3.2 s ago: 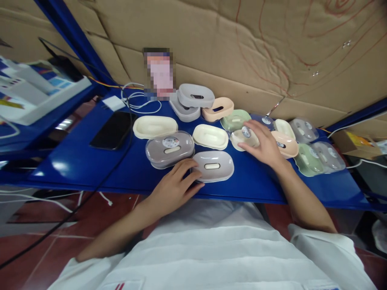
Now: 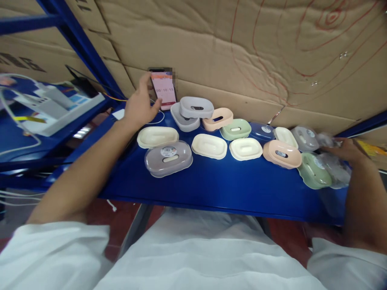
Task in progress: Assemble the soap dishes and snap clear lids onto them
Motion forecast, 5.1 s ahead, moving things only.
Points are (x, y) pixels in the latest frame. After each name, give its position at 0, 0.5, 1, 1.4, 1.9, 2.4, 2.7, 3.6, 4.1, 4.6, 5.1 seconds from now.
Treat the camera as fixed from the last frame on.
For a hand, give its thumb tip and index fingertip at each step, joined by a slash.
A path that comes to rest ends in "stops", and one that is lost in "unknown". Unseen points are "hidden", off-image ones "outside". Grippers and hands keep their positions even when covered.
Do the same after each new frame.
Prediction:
cream oval tray: (209, 146) (209, 146) (209, 146) (209, 146) (212, 155) (215, 158) (215, 164) (215, 165) hidden hidden hidden
cream oval tray: (246, 149) (246, 149) (246, 149) (243, 149) (244, 164) (250, 169) stops
peach soap dish: (218, 118) (218, 118) (218, 118) (218, 118) (218, 118) (222, 126) (216, 152) (214, 154) (217, 156) (217, 157) (216, 159)
clear lid with sticker: hidden hidden hidden hidden hidden hidden (212, 124) (213, 127) (230, 134) (217, 151) (215, 153)
left hand: (162, 95)/(144, 72) (151, 72)/(159, 86) (154, 73)/(156, 89) (183, 110)/(179, 112) (208, 170)/(222, 166) (205, 167)/(222, 161) (204, 165)/(213, 157) (206, 167)/(207, 164) (208, 164)/(220, 143) (208, 165)/(214, 151) (207, 164)/(213, 155)

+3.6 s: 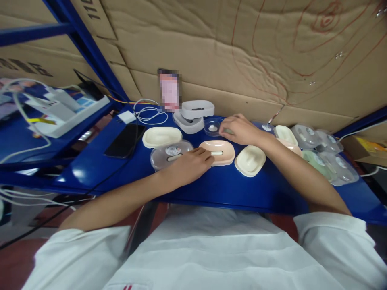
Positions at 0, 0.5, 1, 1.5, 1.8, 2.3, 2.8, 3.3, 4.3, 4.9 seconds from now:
peach soap dish: (217, 152) (221, 154) (220, 154) (220, 156) (220, 157) (220, 157) (245, 147) (217, 117) (224, 119) (224, 119)
gray soap dish: (198, 109) (198, 109) (198, 109) (198, 109) (198, 109) (198, 109) (210, 133) (217, 151) (219, 153) (221, 155)
clear lid with sticker: (215, 126) (232, 133) (220, 150) (218, 151) (218, 151) (218, 150) (245, 137) (217, 112) hidden (220, 112)
left hand: (209, 165)/(210, 162) (211, 162)/(222, 141) (211, 163)/(217, 149) (210, 162)/(215, 153) (211, 161)/(215, 154) (211, 160)/(217, 152) (215, 159)/(212, 149) (209, 169)/(221, 170) (209, 172)/(220, 174) (211, 173)/(219, 176)
right hand: (221, 134)/(221, 138) (246, 136)/(243, 137) (230, 157)/(225, 139) (225, 165)/(219, 146) (225, 165)/(219, 145) (226, 164)/(220, 146) (256, 154)/(250, 132) (225, 122)/(219, 106) (203, 118)/(201, 121) (232, 136)/(223, 136)

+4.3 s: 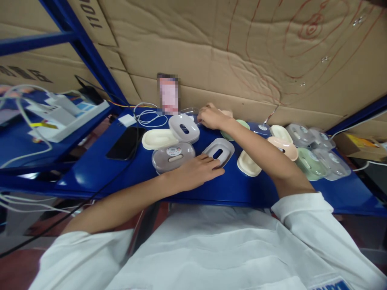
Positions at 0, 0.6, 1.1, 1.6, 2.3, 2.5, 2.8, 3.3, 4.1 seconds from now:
cream oval tray: (250, 163) (250, 163) (236, 163) (229, 170) (226, 168) (226, 171) (224, 170) (227, 170) (230, 178)
gray soap dish: (218, 152) (220, 155) (218, 147) (221, 148) (225, 152) (224, 158) (222, 158) (224, 159) (227, 165)
clear lid with sticker: (192, 114) (197, 117) (197, 117) (197, 117) (197, 117) (197, 117) (197, 117) (193, 118) (231, 142)
left hand: (210, 171)/(220, 173) (211, 172)/(220, 174) (212, 153)/(207, 148) (217, 148)/(206, 139) (218, 155)/(222, 142) (221, 174)/(229, 163) (218, 172)/(223, 166) (218, 172)/(220, 169) (221, 178)/(222, 175)
right hand: (202, 120)/(200, 122) (231, 136)/(222, 136) (244, 154)/(237, 155) (238, 157)/(237, 149) (235, 165)/(227, 158) (235, 170)/(227, 163) (230, 173)/(222, 166) (202, 123)/(197, 122) (240, 151)/(239, 130)

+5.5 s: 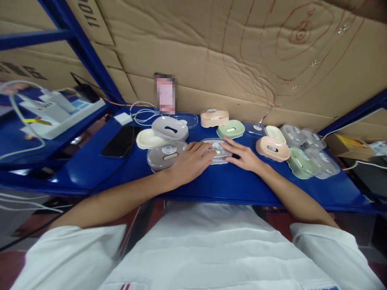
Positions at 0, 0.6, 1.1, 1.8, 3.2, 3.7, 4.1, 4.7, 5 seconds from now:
cream oval tray: hidden hidden hidden hidden (222, 167) (222, 159) (221, 168) (226, 174) (226, 178)
gray soap dish: (216, 151) (214, 150) (218, 112) stops
gray soap dish: (170, 129) (170, 129) (170, 129) (170, 129) (170, 129) (202, 122) (222, 154) (223, 162) (224, 165)
clear lid with sticker: (216, 148) (214, 146) (218, 108) stops
left hand: (210, 160)/(215, 154) (209, 158)/(214, 153) (213, 160)/(217, 152) (214, 164)/(216, 159) (214, 180)/(226, 180) (211, 165)/(217, 163) (213, 165)/(219, 158) (216, 172)/(219, 170) (216, 175)/(219, 173)
right hand: (225, 160)/(219, 144) (223, 162)/(218, 142) (223, 121)/(227, 101) (225, 130)/(232, 122) (200, 139)/(189, 131) (213, 137)/(208, 130) (228, 174)/(223, 161) (219, 148)/(211, 144) (236, 121)/(239, 120)

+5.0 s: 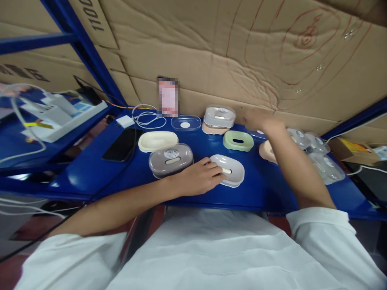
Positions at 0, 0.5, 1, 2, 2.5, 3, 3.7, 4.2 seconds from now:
cream oval tray: (279, 138) (279, 138) (279, 138) (275, 137) (274, 136) (273, 133) (222, 163) (225, 167)
gray soap dish: (227, 170) (227, 169) (223, 167) (256, 125) (250, 130) stops
green soap dish: (238, 141) (238, 141) (238, 141) (238, 141) (238, 141) (238, 141) (239, 141) (229, 149)
clear lid with sticker: (257, 133) (253, 120) (224, 164) (256, 122) (250, 127) stops
left hand: (219, 180)/(222, 178) (220, 180)/(226, 173) (219, 179)/(223, 159) (218, 170)/(224, 154) (217, 171)/(221, 161) (217, 172)/(218, 164) (215, 175)/(213, 173) (214, 171)/(224, 158)
right hand: (239, 125)/(241, 124) (250, 134)/(251, 111) (223, 180)/(218, 158) (254, 133)/(257, 116) (268, 126)/(271, 127) (273, 132)/(276, 131) (243, 155)/(239, 146) (237, 159)/(232, 153)

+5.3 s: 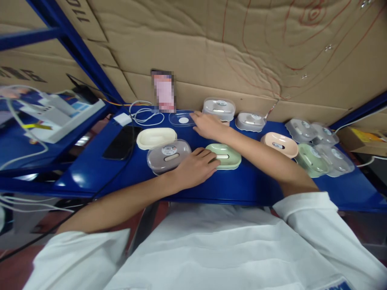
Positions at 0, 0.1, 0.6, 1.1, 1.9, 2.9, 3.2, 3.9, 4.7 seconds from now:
cream oval tray: (157, 138) (157, 138) (157, 138) (157, 138) (157, 138) (157, 138) (157, 138) (181, 135) (200, 148)
green soap dish: (224, 156) (224, 157) (225, 157) (224, 156) (224, 157) (278, 126) (282, 128) stops
peach soap dish: (280, 145) (280, 145) (280, 145) (280, 145) (280, 145) (280, 145) (275, 143) (212, 161) (239, 145)
clear lid with sticker: (183, 118) (185, 119) (238, 140) (225, 152) (224, 153) (279, 123) (282, 125) stops
left hand: (215, 168)/(216, 165) (215, 169)/(217, 165) (216, 170)/(219, 164) (216, 166)/(220, 155) (215, 166)/(220, 154) (215, 160)/(216, 154) (212, 153)/(212, 147) (191, 133)/(190, 136) (210, 174)/(214, 161)
right hand: (196, 128)/(192, 122) (193, 129)/(192, 127) (250, 126)/(244, 135) (234, 159)/(226, 143) (225, 171)/(217, 149) (278, 126)/(277, 123) (266, 146)/(268, 143) (222, 172)/(214, 158) (229, 157)/(225, 147)

